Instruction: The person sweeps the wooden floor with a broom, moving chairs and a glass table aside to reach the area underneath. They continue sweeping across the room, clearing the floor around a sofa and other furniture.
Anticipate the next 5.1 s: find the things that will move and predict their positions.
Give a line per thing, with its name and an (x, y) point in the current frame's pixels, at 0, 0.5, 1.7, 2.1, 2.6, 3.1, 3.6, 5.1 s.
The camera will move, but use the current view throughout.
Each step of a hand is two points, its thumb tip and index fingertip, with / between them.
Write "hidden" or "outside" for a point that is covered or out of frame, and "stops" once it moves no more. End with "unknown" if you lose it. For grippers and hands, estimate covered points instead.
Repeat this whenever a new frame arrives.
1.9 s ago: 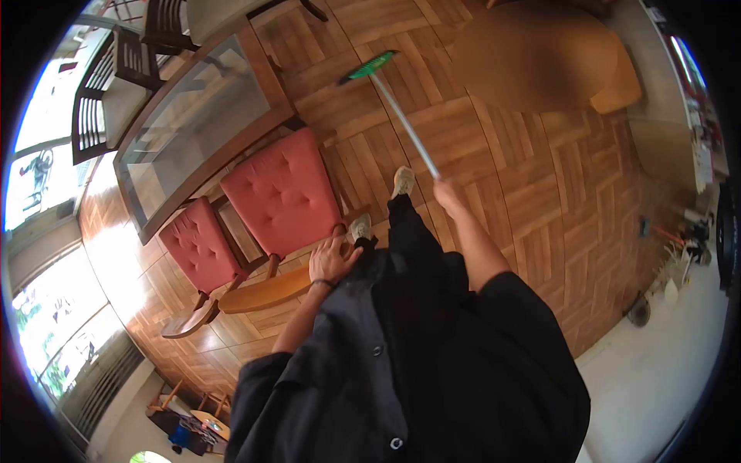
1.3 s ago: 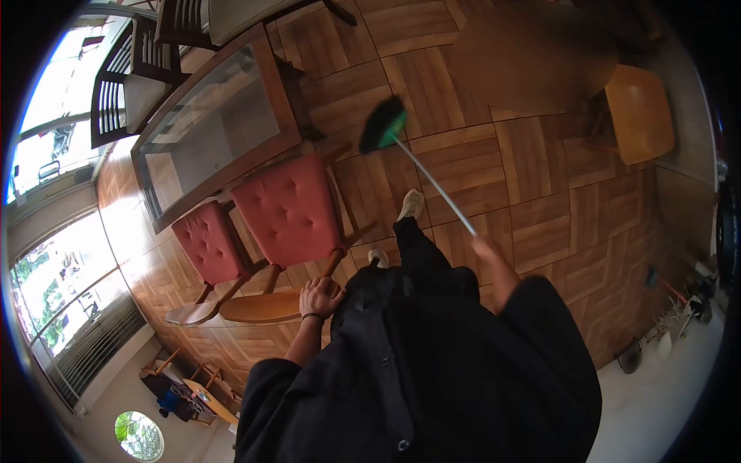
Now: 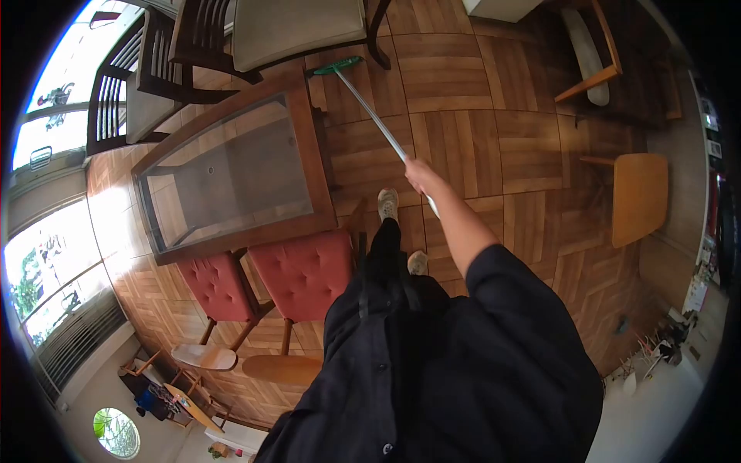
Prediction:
green broom with silver handle: (374, 117) (419, 158) (505, 120) outside (474, 98) (551, 304) (496, 233) (381, 402)
left hand: (333, 343)/(331, 339) (323, 329)/(322, 327) (327, 245)/(327, 248) (310, 195)/(310, 201) (312, 170)/(313, 177) (343, 149)/(342, 156) (418, 104)/(412, 111) (511, 358)/(509, 353)
right hand: (407, 154)/(407, 175) (453, 222)/(455, 228) (513, 182)/(506, 198) (437, 20)/(436, 30) (494, 165)/(493, 178) (536, 333)/(531, 338) (485, 292)/(480, 303) (364, 409)/(354, 410)

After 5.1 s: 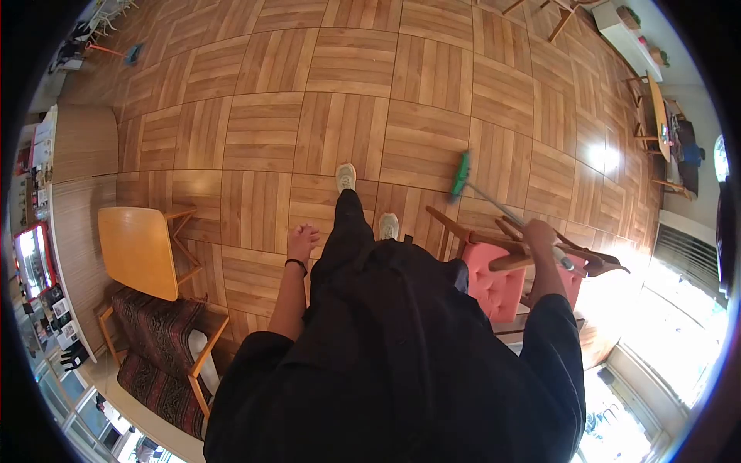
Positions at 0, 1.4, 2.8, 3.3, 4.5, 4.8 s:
green broom with silver handle: (500, 207) (522, 117) (520, 44) outside outside outside
left hand: (310, 223)/(312, 226) (299, 95)/(298, 103) (324, 20)/(323, 25) (295, 15)/(293, 22) outside outside
right hand: (524, 228)/(533, 232) (539, 139)/(541, 143) (539, 53)/(540, 58) outside outside outside

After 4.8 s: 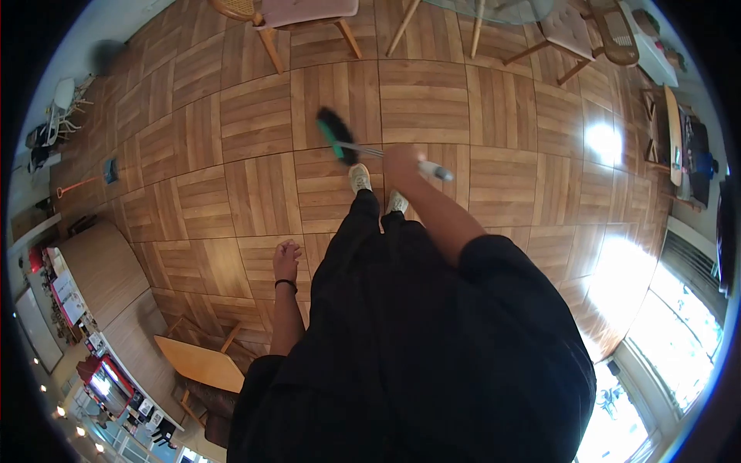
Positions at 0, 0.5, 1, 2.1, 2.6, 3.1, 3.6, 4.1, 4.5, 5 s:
green broom with silver handle: (368, 150) (321, 148) (532, 143) (282, 60) (323, 51) (311, 84) (435, 123) (454, 20) outside (442, 100)
left hand: (292, 241)/(293, 241) (263, 215)/(265, 217) (273, 142)/(275, 145) (258, 182)/(262, 184) (218, 152)/(224, 155) (228, 163)/(232, 165) (308, 85)/(288, 71) outside outside outside
right hand: (392, 162)/(397, 162) (399, 155)/(417, 159) (558, 174)/(565, 183) (336, 47)/(359, 51) (350, 55)/(370, 61) (355, 100)/(380, 115) (450, 211)/(448, 228) (462, 60)/(457, 76) (448, 25)/(445, 35) (436, 152)/(429, 166)

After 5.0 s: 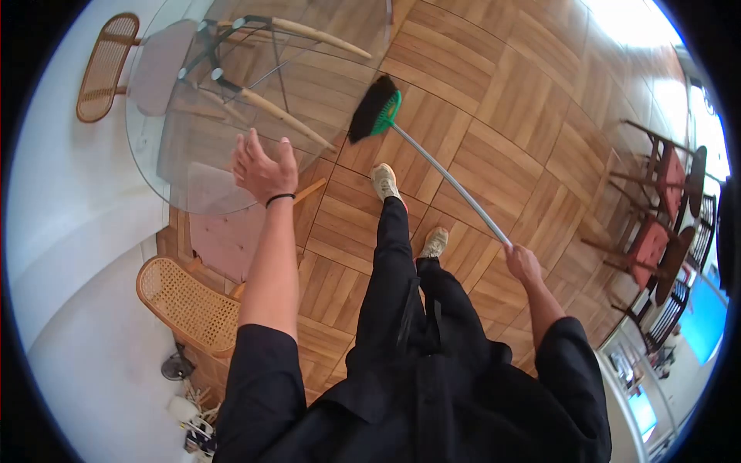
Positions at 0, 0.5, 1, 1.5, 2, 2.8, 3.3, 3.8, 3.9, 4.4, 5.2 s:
green broom with silver handle: (449, 178) (403, 135) (427, 154) (436, 139) (419, 127) (484, 109) (401, 15) (481, 55) (490, 63) (536, 8) outside
left hand: (285, 142)/(252, 131) (289, 140)/(262, 129) (287, 139)/(265, 129) (287, 138)/(265, 127) (287, 140)/(266, 131) (348, 51)/(326, 38) (396, 22)/outside (401, 16)/outside (401, 13)/outside (399, 9)/outside outside
right hand: (509, 244)/(513, 252) (448, 172)/(453, 182) (473, 181)/(479, 188) (497, 178)/(503, 188) (451, 153)/(454, 163) (527, 184)/(529, 211) (427, 36)/(429, 53) (538, 101)/(542, 120) (549, 114)/(552, 134) (598, 51)/(603, 71) (513, 32)/(520, 47)

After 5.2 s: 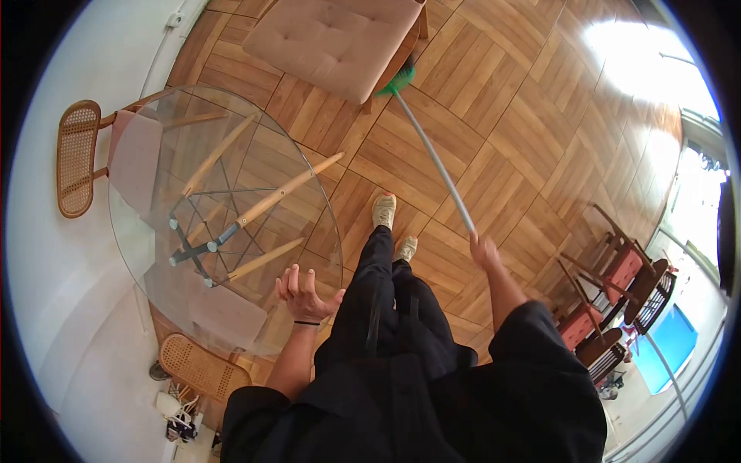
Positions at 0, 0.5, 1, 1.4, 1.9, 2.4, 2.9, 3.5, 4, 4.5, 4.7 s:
green broom with silver handle: (439, 164) (505, 235) (603, 136) (554, 172) (437, 367) (526, 379) (503, 314) (410, 454) (511, 389) (473, 378) (418, 414)
left hand: (341, 289)/(311, 271) (341, 292)/(309, 277) (654, 294)/(655, 250) (571, 232)/(572, 237) (440, 425)/(447, 421) (546, 438)/(538, 435) (504, 380)/(510, 378) outside (505, 430)/(509, 424) (470, 416)/(472, 412) (424, 450)/(431, 447)
right hand: (469, 237)/(474, 240) (528, 325)/(524, 346) (596, 149)/(595, 165) (515, 163)/(517, 168) (418, 360)/(421, 359) (512, 337)/(512, 341) (481, 290)/(483, 290) (409, 438)/(411, 437) (492, 364)/(495, 364) (460, 356)/(461, 355) (415, 398)/(416, 396)

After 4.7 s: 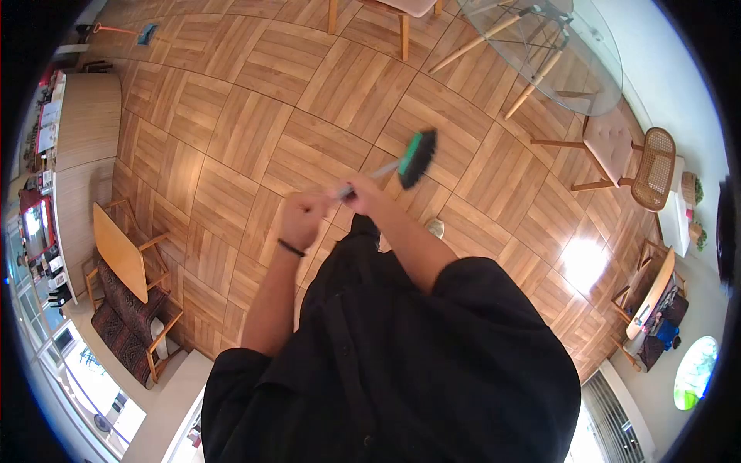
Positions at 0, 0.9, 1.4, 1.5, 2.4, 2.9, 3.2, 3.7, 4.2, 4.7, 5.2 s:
green broom with silver handle: (376, 175) (450, 294) (399, 266) (339, 241) (276, 264) (405, 331) (297, 270) (112, 204) (215, 286) (330, 348) (156, 243)
left hand: (328, 196)/(320, 215) (419, 328)/(399, 334) (363, 289)/(348, 298) (291, 269)/(283, 279) (201, 298)/(205, 311) (370, 337)/(358, 341) (251, 290)/(246, 300) (105, 250)/(108, 257) (156, 314)/(165, 322) (292, 360)/(282, 361) (143, 282)/(142, 288)
right hand: (343, 178)/(345, 179) (427, 268)/(427, 272) (377, 247)/(379, 250) (326, 228)/(329, 234) (270, 244)/(272, 249) (397, 297)/(393, 299) (299, 252)/(301, 257) (127, 200)/(131, 202) (222, 264)/(225, 269) (330, 318)/(329, 322) (168, 234)/(172, 240)

